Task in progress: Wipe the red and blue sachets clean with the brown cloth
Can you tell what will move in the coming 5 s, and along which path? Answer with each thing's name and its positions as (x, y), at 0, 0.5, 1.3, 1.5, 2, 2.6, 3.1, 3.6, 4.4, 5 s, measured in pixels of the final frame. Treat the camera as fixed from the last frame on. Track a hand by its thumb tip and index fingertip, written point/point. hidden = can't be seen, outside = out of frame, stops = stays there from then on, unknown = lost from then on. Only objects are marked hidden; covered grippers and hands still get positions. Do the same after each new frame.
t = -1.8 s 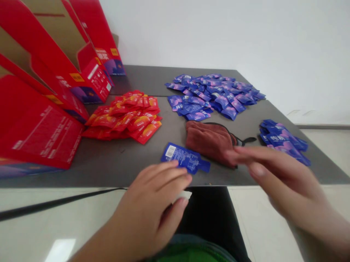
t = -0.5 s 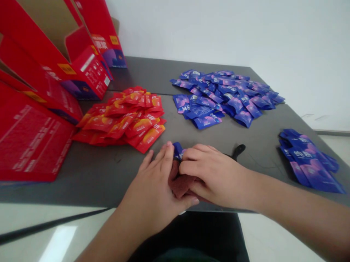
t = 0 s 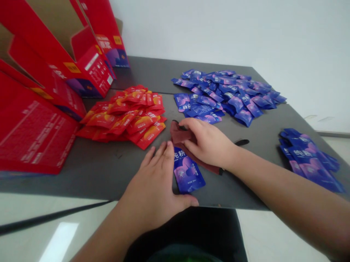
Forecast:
brown cloth: (192, 148) (205, 186) (187, 153) (201, 167) (204, 165) (193, 179) (204, 173) (217, 177) (213, 164) (208, 184)
blue sachet: (187, 170) (180, 153) (184, 170) (184, 167) (184, 164) (180, 155) (184, 166) (186, 168) (186, 167) (181, 163)
left hand: (191, 197)/(175, 145) (181, 186)/(181, 150) (186, 183)/(177, 148) (186, 182)/(178, 147) (185, 183)/(176, 146) (180, 181)/(175, 145) (185, 183)/(175, 144) (183, 185)/(174, 140) (182, 187)/(177, 147) (182, 187)/(179, 148)
right hand: (187, 138)/(180, 130) (193, 181)/(189, 187) (183, 157)/(181, 154) (183, 158)/(185, 162) (188, 150)/(181, 145) (186, 179)/(182, 187) (182, 158)/(179, 161) (192, 170)/(181, 166) (191, 145)/(184, 142) (188, 181)/(186, 185)

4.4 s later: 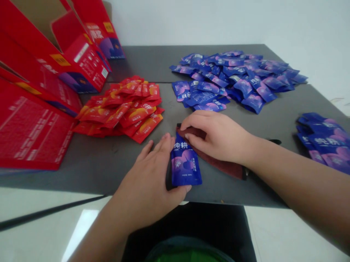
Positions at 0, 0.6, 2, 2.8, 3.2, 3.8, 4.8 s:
brown cloth: (214, 157) (209, 179) (217, 165) (220, 167) (201, 145) (218, 160) (204, 154)
blue sachet: (185, 161) (179, 157) (185, 161) (185, 160) (184, 161) (182, 154) (181, 163)
left hand: (182, 181)/(175, 140) (182, 181)/(177, 140) (182, 178)/(174, 139) (182, 179)/(177, 140) (182, 177)/(181, 146) (188, 179)/(184, 165) (186, 184)/(179, 138)
right hand: (189, 136)/(181, 133) (186, 175)/(183, 180) (186, 141)/(181, 143) (197, 152)/(183, 141) (187, 152)/(185, 141) (192, 139)/(191, 136) (189, 155)/(179, 153)

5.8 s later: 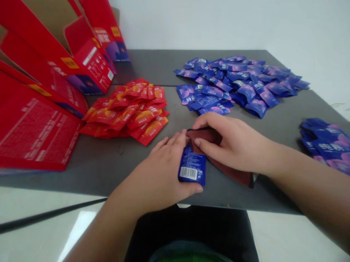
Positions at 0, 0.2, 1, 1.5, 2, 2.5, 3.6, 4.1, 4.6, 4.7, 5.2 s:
brown cloth: (223, 160) (204, 176) (213, 148) (194, 174) (193, 147) (221, 167) (222, 159) (224, 182) (221, 162) (222, 162) (226, 185)
blue sachet: (192, 163) (190, 150) (190, 156) (186, 148) (190, 159) (191, 159) (192, 157) (187, 149) (193, 158) (194, 157) (187, 148)
left hand: (197, 188)/(190, 136) (198, 186)/(188, 136) (197, 189)/(181, 130) (194, 184)/(182, 131) (196, 182)/(181, 131) (198, 186)/(181, 131) (193, 177)/(183, 134) (192, 178)/(183, 135) (192, 178)/(182, 134) (192, 178)/(182, 134) (189, 177)/(181, 135)
right hand: (199, 145)/(192, 136) (195, 175)/(189, 178) (197, 138)/(192, 129) (188, 175)/(188, 177) (187, 160)/(183, 155) (194, 148)/(186, 145) (195, 140)/(189, 136) (194, 177)/(190, 179) (194, 139)/(192, 137) (196, 141)/(192, 137) (197, 180)/(190, 182)

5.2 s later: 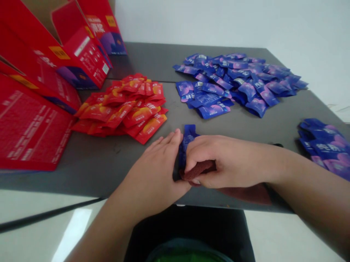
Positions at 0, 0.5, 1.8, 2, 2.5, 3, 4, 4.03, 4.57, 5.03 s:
brown cloth: (227, 186) (229, 180) (229, 184) (227, 175) (234, 188) (228, 170) (229, 174) (229, 171) (221, 148) (232, 140)
blue sachet: (186, 147) (188, 152) (193, 157) (193, 158) (190, 153) (193, 158) (194, 153) (194, 153) (191, 161) (249, 182)
left hand: (188, 176)/(181, 134) (192, 178)/(182, 133) (193, 179)/(185, 135) (193, 179)/(185, 135) (192, 175)/(185, 134) (198, 177)/(187, 137) (196, 176)/(184, 133) (196, 176)/(184, 133) (180, 184)/(190, 167) (211, 207)/(228, 184)
right hand: (197, 180)/(189, 182) (195, 172)/(192, 172) (186, 159)/(186, 162) (191, 144)/(188, 145) (199, 167)/(194, 168) (194, 141)/(193, 142) (191, 146)/(189, 144) (192, 142)/(190, 140) (200, 120)/(196, 114) (284, 217)/(224, 159)

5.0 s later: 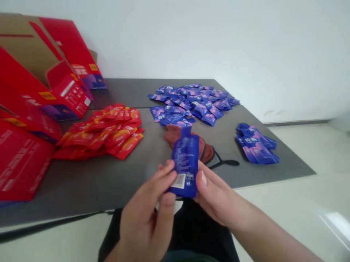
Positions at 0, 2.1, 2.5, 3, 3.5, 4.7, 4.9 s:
brown cloth: (197, 146) (197, 146) (197, 146) (197, 146) (197, 146) (190, 148) (182, 167)
blue sachet: hidden (193, 88) (194, 87) (193, 88) (191, 73) (163, 155) (159, 140)
left hand: (168, 188)/(175, 169) (189, 151)/(192, 143) (194, 161)/(192, 144) (190, 159)/(192, 144) (196, 164)/(192, 142) (172, 170)/(158, 133) (168, 166)/(158, 130)
right hand: (187, 171)/(173, 155) (193, 90)/(193, 88) (194, 92)/(195, 90) (193, 92)/(194, 90) (188, 82)/(191, 79) (181, 145)/(165, 139) (164, 162)/(160, 163)

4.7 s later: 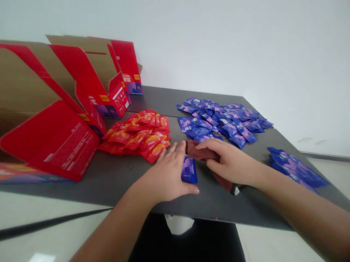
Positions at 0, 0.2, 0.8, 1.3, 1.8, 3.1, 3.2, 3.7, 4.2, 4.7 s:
brown cloth: (214, 166) (205, 183) (202, 169) (204, 175) (205, 175) (201, 166) (203, 164) (206, 183) (209, 169) (206, 182)
blue sachet: (189, 168) (187, 152) (188, 169) (187, 162) (188, 167) (187, 166) (187, 166) (188, 158) (190, 171) (189, 163)
left hand: (196, 186)/(186, 145) (192, 181)/(186, 142) (194, 185)/(185, 139) (195, 187)/(180, 144) (194, 187)/(181, 145) (192, 182)/(179, 144) (192, 182)/(180, 145) (194, 191)/(184, 144) (192, 178)/(185, 149) (193, 186)/(183, 145)
right hand: (210, 163)/(196, 154) (192, 177)/(188, 177) (188, 157)/(182, 153) (194, 170)/(185, 162) (191, 161)/(184, 161) (187, 153)/(185, 154) (190, 149)/(187, 148) (194, 182)/(190, 182) (195, 156)/(192, 156) (190, 179)/(188, 179)

